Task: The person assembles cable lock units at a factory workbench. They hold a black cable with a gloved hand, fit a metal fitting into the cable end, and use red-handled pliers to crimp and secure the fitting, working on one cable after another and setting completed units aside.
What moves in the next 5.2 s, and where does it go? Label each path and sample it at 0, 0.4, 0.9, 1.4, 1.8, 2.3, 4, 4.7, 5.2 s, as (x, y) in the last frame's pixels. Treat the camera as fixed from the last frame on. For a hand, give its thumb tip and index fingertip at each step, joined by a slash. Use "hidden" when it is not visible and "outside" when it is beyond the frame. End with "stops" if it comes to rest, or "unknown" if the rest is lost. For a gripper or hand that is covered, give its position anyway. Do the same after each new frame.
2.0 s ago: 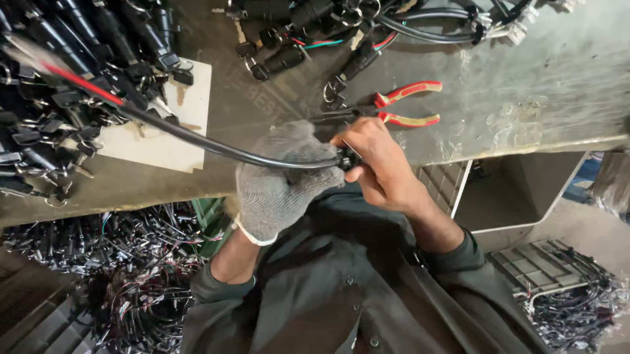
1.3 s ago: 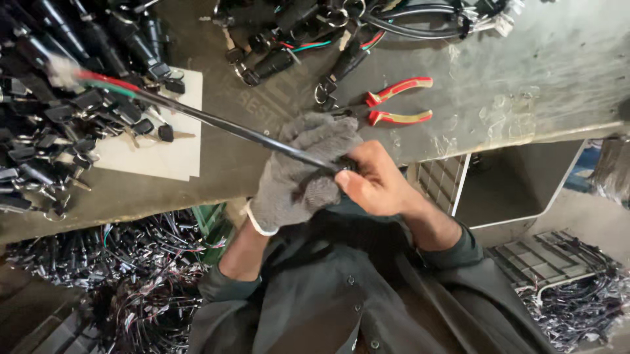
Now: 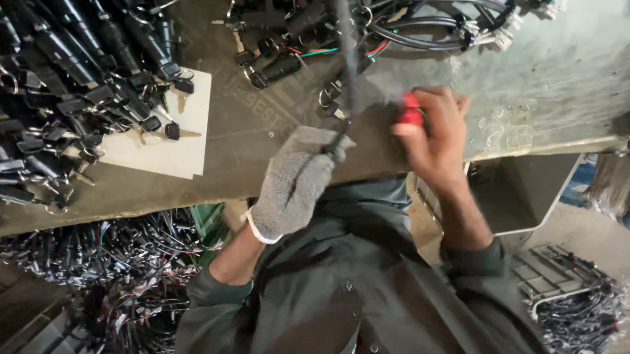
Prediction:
red-handled pliers: (409, 111) (361, 161) (361, 160) (361, 171) (369, 171) (371, 178) (380, 113) stops
black key lock with cable: (348, 108) (346, 136) (353, 140) (345, 133) (362, 145) (374, 144) hidden hidden hidden
black key lock with cable: hidden hidden hidden hidden hidden hidden (356, 10) (369, 137) (295, 203)
left hand: (318, 167)/(334, 150) (300, 189)/(292, 156) (335, 202)/(321, 138) (335, 184)/(301, 146) (351, 195)/(321, 147) (349, 192)/(326, 156) (304, 117)/(273, 65) (329, 181)/(335, 157) (211, 166)/(255, 156)
right hand: (394, 128)/(404, 104) (338, 152)/(344, 132) (341, 159)/(350, 144) (343, 173)/(359, 157) (357, 171)/(358, 146) (358, 184)/(364, 161) (477, 10)/(472, 15) (405, 133)/(361, 131) (310, 223)/(305, 194)

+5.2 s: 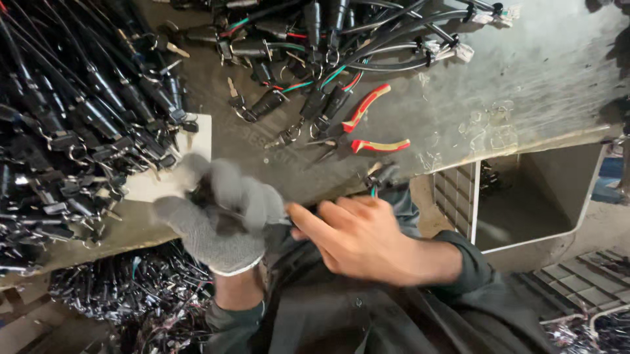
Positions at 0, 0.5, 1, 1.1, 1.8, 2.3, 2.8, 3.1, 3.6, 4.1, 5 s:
red-handled pliers: (352, 137) (352, 137) (352, 137) (352, 137) (352, 137) (352, 137) (352, 137) (352, 137) (352, 137) (358, 136) (355, 170)
black key lock with cable: (283, 218) (351, 202) (306, 160) (275, 134) (262, 205) (275, 186) (292, 157) (275, 228) (294, 147) (310, 140) (345, 162)
left hand: (210, 192)/(247, 181) (368, 250)/(368, 242) (294, 159)/(316, 155) (281, 163)/(292, 145) (321, 195)/(301, 183) (327, 199)/(316, 175) (331, 202)/(334, 170) (327, 243)/(331, 216) (316, 179)/(320, 153) (307, 176)/(315, 163) (335, 220)/(320, 158)
right hand: (301, 236)/(292, 210) (423, 251)/(362, 257) (379, 81)/(356, 81) (312, 160)/(301, 129) (334, 183)/(320, 159) (334, 187)/(322, 170) (332, 192)/(322, 185) (336, 235)/(318, 227) (330, 177)/(339, 152) (348, 157)/(369, 121) (343, 166)/(344, 153)

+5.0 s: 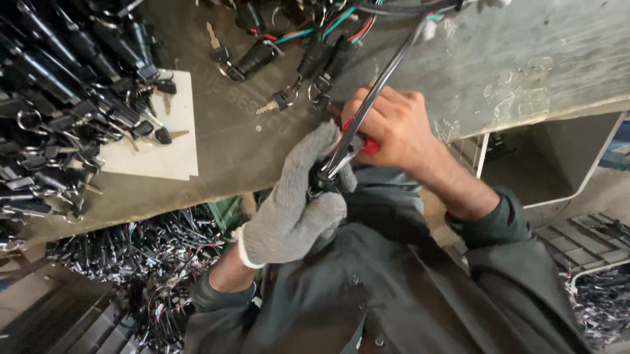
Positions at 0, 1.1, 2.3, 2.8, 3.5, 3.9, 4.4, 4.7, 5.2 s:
red-handled pliers: (362, 142) (361, 156) (381, 92) stops
black key lock with cable: (351, 133) (363, 123) hidden hidden hidden hidden hidden hidden hidden
black key lock with cable: (318, 47) (318, 47) (318, 47) (371, 126) (267, 167) (411, 214) (315, 170) (275, 151) (269, 175)
left hand: (339, 200)/(322, 126) (342, 187)/(321, 127) (250, 124)/(174, 70) (351, 188)/(363, 156) (250, 193)/(279, 179) (407, 250)/(393, 195) (289, 179)/(319, 167) (305, 145)/(289, 119) (332, 170)/(310, 155)
right hand: (347, 133)/(349, 119) (326, 143)/(359, 136) (385, 9)/outside (399, 128)/(352, 119) (317, 183)/(320, 175) outside/(568, 292) (421, 78)/(381, 61) (333, 153)/(324, 121) (337, 156)/(325, 133)

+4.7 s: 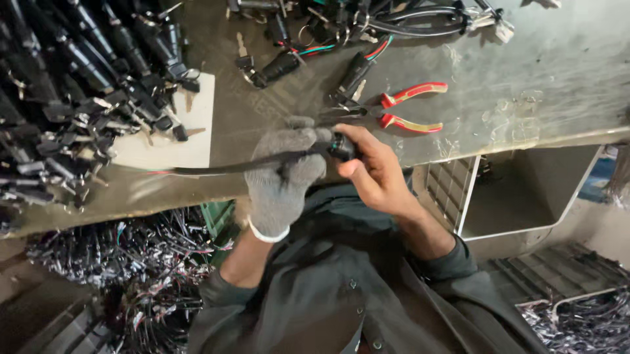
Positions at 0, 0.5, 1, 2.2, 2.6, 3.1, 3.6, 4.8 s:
red-handled pliers: (388, 110) (388, 110) (388, 110) (388, 110) (400, 120) (362, 155) (366, 152) (377, 161)
black key lock with cable: (285, 157) (277, 180) (301, 134) (283, 115) (368, 138) (353, 138) (358, 135) (370, 141)
left hand: (319, 151)/(307, 127) (338, 179)/(320, 163) (334, 183)/(316, 140) (291, 151)/(304, 132) (333, 187)/(348, 172) (316, 182)/(317, 137) (344, 194)/(319, 126) (363, 200)/(339, 138)
right hand: (340, 164)/(333, 134) (344, 166)/(335, 144) (346, 168)/(333, 151) (329, 196)/(355, 132) (375, 151)/(391, 117) (349, 149)/(344, 121) (349, 149)/(357, 123) (363, 150)/(367, 128)

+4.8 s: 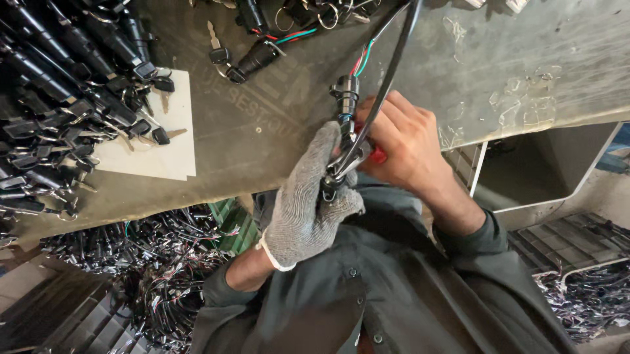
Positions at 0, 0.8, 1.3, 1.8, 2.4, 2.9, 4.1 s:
red-handled pliers: (372, 153) (373, 158) (366, 165) (354, 182) (364, 151) (370, 124) (370, 124)
black key lock with cable: (363, 133) (365, 130) (370, 123) (397, 162) (372, 113) hidden hidden
black key lock with cable: (346, 88) (346, 88) (346, 88) (346, 88) (346, 88) (346, 88) (312, 213)
left hand: (357, 198)/(327, 134) (344, 180)/(318, 138) (347, 183)/(316, 125) (353, 223)/(363, 154) (338, 171)/(311, 112) (81, 79)/outside (317, 159)/(322, 139)
right hand: (357, 141)/(360, 118) (360, 154)/(376, 140) (344, 158)/(359, 144) (330, 169)/(360, 147) (355, 147)/(369, 130) (369, 78)/(354, 45) (302, 264)/(298, 264)

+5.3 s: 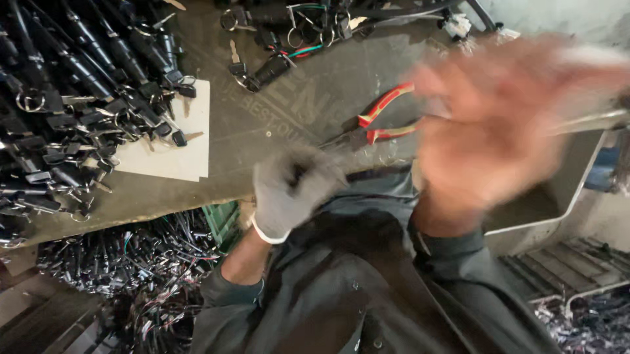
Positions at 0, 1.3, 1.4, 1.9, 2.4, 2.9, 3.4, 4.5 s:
red-handled pliers: (369, 128) (369, 128) (369, 128) (369, 128) (369, 128) (420, 119) (342, 159) (353, 168)
black key lock with cable: (300, 175) (274, 163) (282, 147) (290, 222) (282, 120) (340, 129) (339, 132) (354, 135)
left hand: (331, 162)/(332, 153) (326, 175)/(313, 149) (321, 170)/(291, 144) (334, 234)/(345, 201) (300, 153)/(308, 122) (314, 181)/(327, 164) (303, 182)/(299, 133) (311, 178)/(301, 155)
right hand: (529, 108)/(496, 68) (336, 164)/(324, 154) (333, 165)/(326, 170) (339, 220)/(338, 223) (311, 210)/(318, 139) (361, 161)/(370, 139) (311, 159)/(342, 134) (344, 173)/(360, 159)

